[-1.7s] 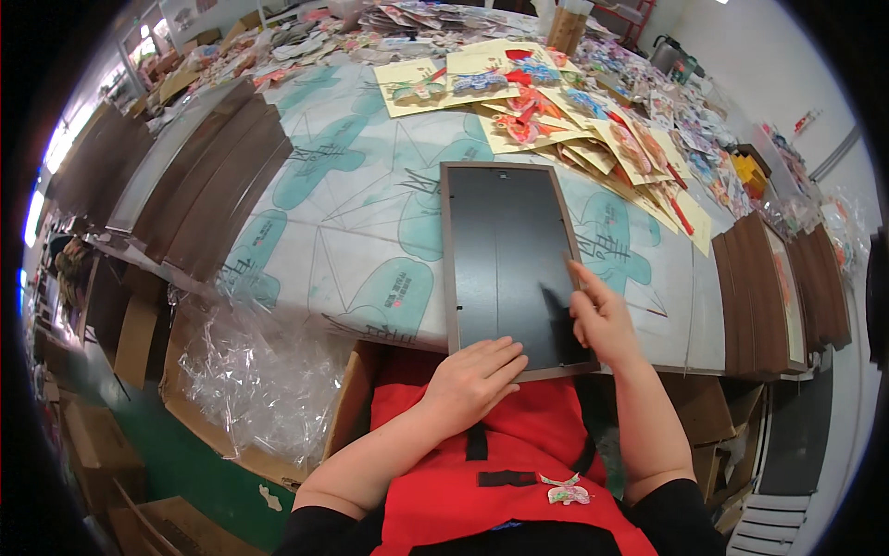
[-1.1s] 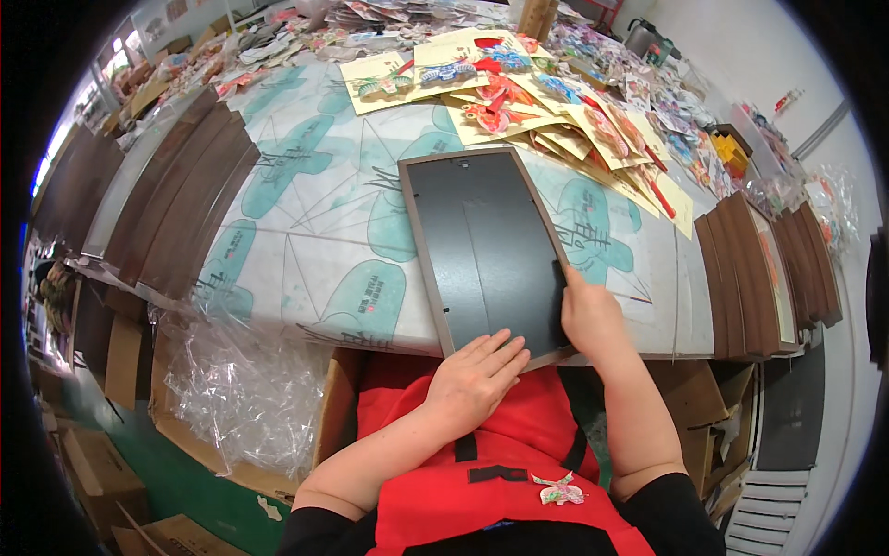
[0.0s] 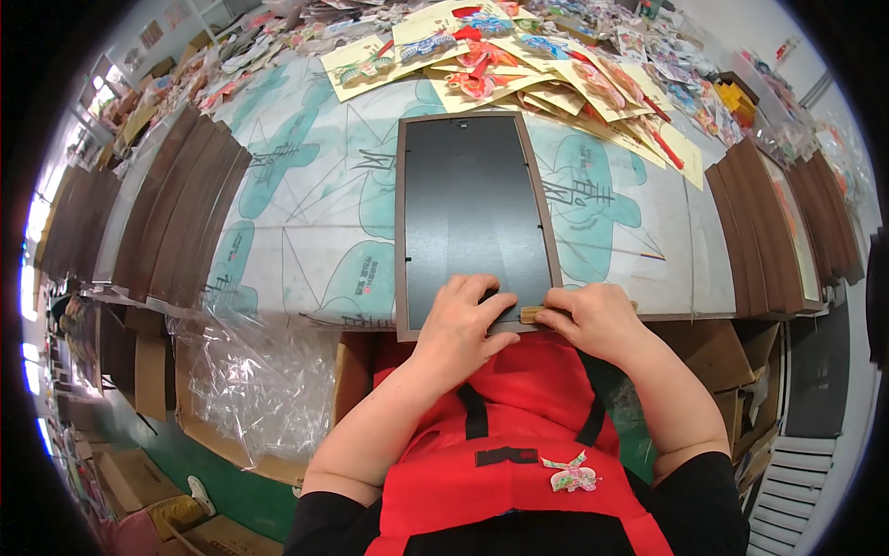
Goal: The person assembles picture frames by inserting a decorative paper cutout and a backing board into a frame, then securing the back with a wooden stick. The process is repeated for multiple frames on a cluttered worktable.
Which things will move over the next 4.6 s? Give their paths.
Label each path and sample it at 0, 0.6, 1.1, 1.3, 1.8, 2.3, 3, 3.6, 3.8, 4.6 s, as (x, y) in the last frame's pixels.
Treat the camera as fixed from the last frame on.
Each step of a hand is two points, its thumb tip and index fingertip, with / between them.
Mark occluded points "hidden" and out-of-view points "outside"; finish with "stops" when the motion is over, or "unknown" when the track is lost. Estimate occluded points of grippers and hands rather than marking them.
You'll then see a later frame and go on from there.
brown picture frame with goldfish cutout: (472, 220) (473, 217) (472, 219) (472, 220) (473, 221) (477, 257) (476, 255) (475, 258) (475, 254) (609, 177)
flat wooden stick: (572, 311) (561, 301) (615, 247) stops
left hand: (508, 339)/(512, 299) (503, 336)/(507, 294) (401, 262)/(384, 230) (405, 260)/(393, 228) (407, 259)/(398, 227) (413, 310)/(395, 275) (413, 326)/(400, 301) (415, 343)/(425, 326) (415, 340)/(428, 323) (461, 263)/(452, 236)
right hand: (542, 316)/(556, 314) (540, 293)/(551, 296) (562, 267)/(570, 220) (537, 300)/(553, 232) (526, 313)/(552, 235) (549, 273)/(557, 233) (544, 259)/(543, 229) (517, 190)/(519, 178) (514, 189)/(519, 176) (671, 278)/(664, 229)

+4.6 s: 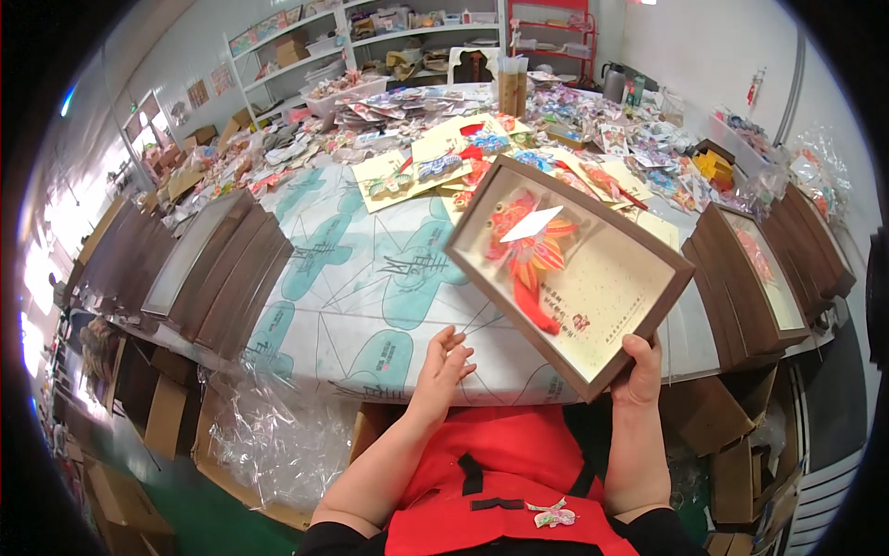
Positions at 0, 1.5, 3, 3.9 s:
brown picture frame with goldfish cutout: (569, 271) (483, 271) (506, 263) (686, 254)
left hand: (458, 343)/(455, 326) (522, 262)/(494, 190) (388, 355)/(372, 317) (377, 389)/(370, 361)
right hand: (623, 341)/(622, 305) (579, 389)/(568, 346) (610, 359)/(590, 325) (753, 349)/(740, 331)

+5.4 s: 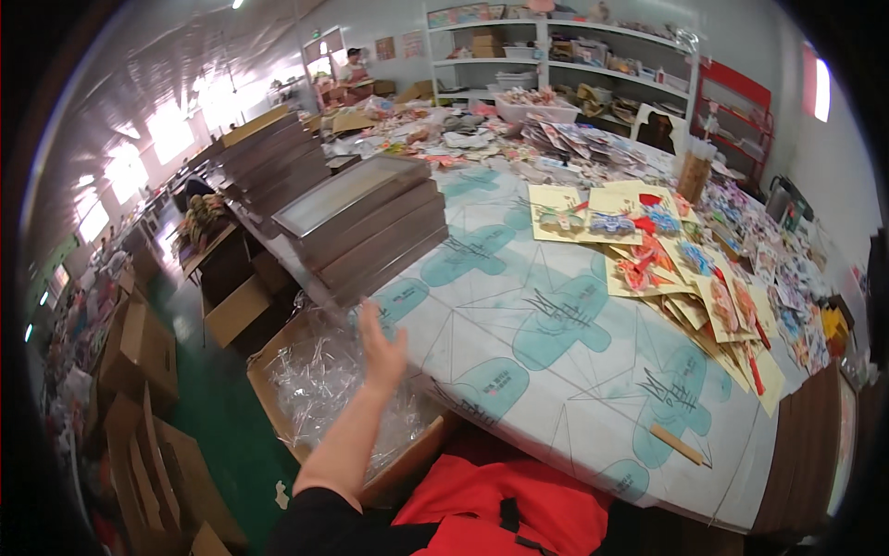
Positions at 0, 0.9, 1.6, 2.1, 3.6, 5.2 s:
empty brown picture frame: (350, 195) (365, 192) (413, 172) (564, 399) (614, 415) (626, 417)
clear plastic wrap: (350, 195) (365, 192) (411, 172) (564, 399) (615, 415) (626, 417)
long thin metal rod: hidden hidden (706, 521) (705, 517) (695, 467) (714, 504)
left hand: (399, 331)/(378, 302) (348, 252)/(344, 218) (320, 181)/(281, 152) (462, 316)/(465, 318) (560, 414)/(573, 395) (560, 441)/(575, 404)

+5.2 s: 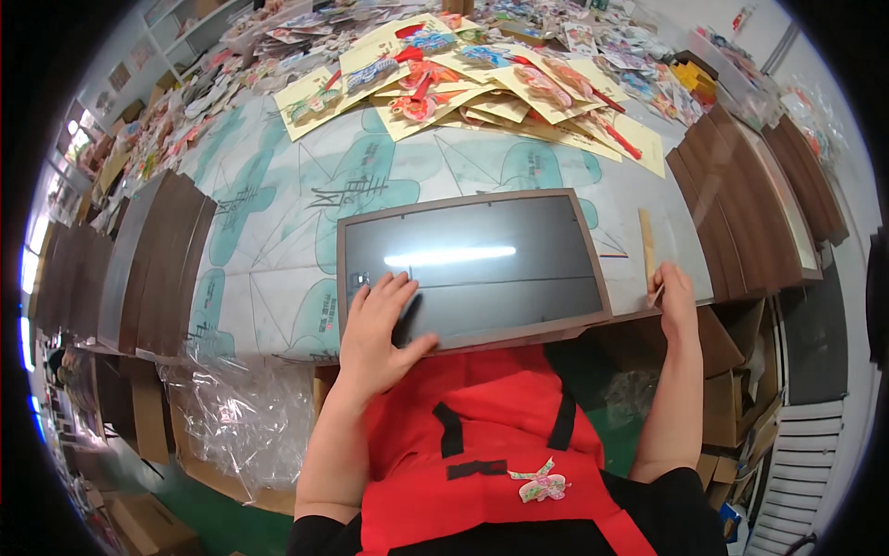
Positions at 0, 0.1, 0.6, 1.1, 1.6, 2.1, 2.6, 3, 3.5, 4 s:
empty brown picture frame: (472, 271) (474, 270) (475, 272) (472, 275) (473, 276) (470, 273) (469, 268) (465, 272) (461, 284) (458, 284)
clear plastic wrap: (472, 271) (474, 270) (479, 279) (480, 287) (491, 284) (493, 278) (482, 257) (302, 295) (323, 329) (327, 331)
left hand: (427, 332)/(413, 285) (434, 343)/(419, 290) (433, 337)/(418, 290) (482, 358)/(487, 331) (500, 360)/(500, 310) (506, 360)/(494, 300) (452, 283)/(456, 252) (240, 329)/(227, 318) (361, 372)/(341, 328) (387, 383)/(372, 372)
right hand: (660, 265)/(651, 282) (657, 264)/(651, 273) (543, 350)/(541, 333) (512, 348)/(522, 310) (559, 316)/(563, 291) (572, 287)/(587, 273) (540, 288)/(565, 242) (530, 293)/(550, 251) stops

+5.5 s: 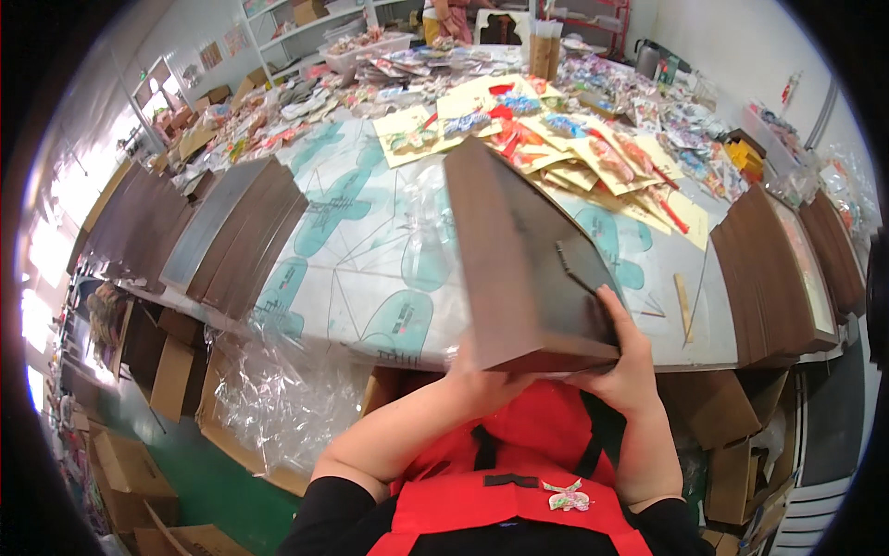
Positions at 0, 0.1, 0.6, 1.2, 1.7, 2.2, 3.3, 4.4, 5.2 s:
flat wooden stick: (685, 307) (685, 307) (685, 307) (685, 307) (685, 307) (685, 307) (685, 307) (693, 296) (517, 327)
empty brown picture frame: (531, 261) (581, 237) (699, 231) (712, 215) (621, 190) (549, 251) (525, 294) (534, 292) (525, 292)
clear plastic wrap: (433, 250) (525, 249) (597, 280) (446, 308) (260, 334) (318, 394) hidden hidden hidden
left hand: (531, 367)/(540, 337) (584, 343)/(601, 310) (567, 331)/(574, 324) (393, 356)/(389, 359) (261, 380)/(240, 363) (370, 416)/(361, 405) (344, 426)/(341, 424) (449, 309)/(458, 294) (476, 347)/(477, 312)
right hand: (565, 379)/(600, 294) (597, 368)/(632, 287) (665, 321)/(685, 294) (768, 278)/(755, 267) (637, 296)/(658, 262) (586, 320)/(579, 278) (532, 350)/(517, 322) (698, 305)/(698, 304) (521, 326)/(528, 326)

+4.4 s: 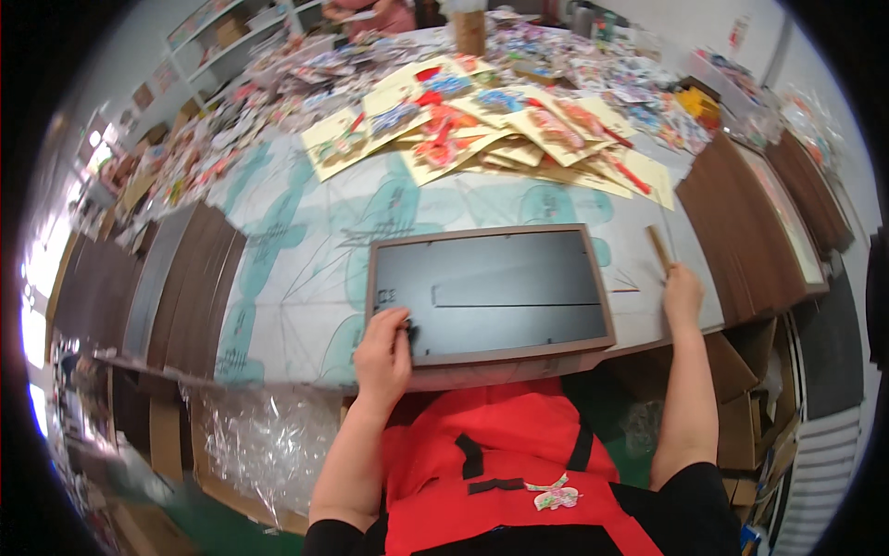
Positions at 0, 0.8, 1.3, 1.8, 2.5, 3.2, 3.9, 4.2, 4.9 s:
flat wooden stick: (664, 260) (476, 338) (471, 336) (471, 338) (469, 353) (590, 321) (580, 334) (579, 335) (580, 350)
left hand: (399, 331)/(404, 313) (436, 366)/(428, 328) (439, 366)/(432, 328) (441, 365)/(434, 330) (437, 368)/(429, 341) unknown
right hand: (671, 268)/(671, 266) (479, 335)/(487, 332) (474, 336)/(481, 332) (479, 336)/(487, 332) (485, 355)/(488, 347) (599, 330)/(605, 321) (582, 332)/(595, 332) (582, 337)/(597, 334) (590, 355)/(602, 356)

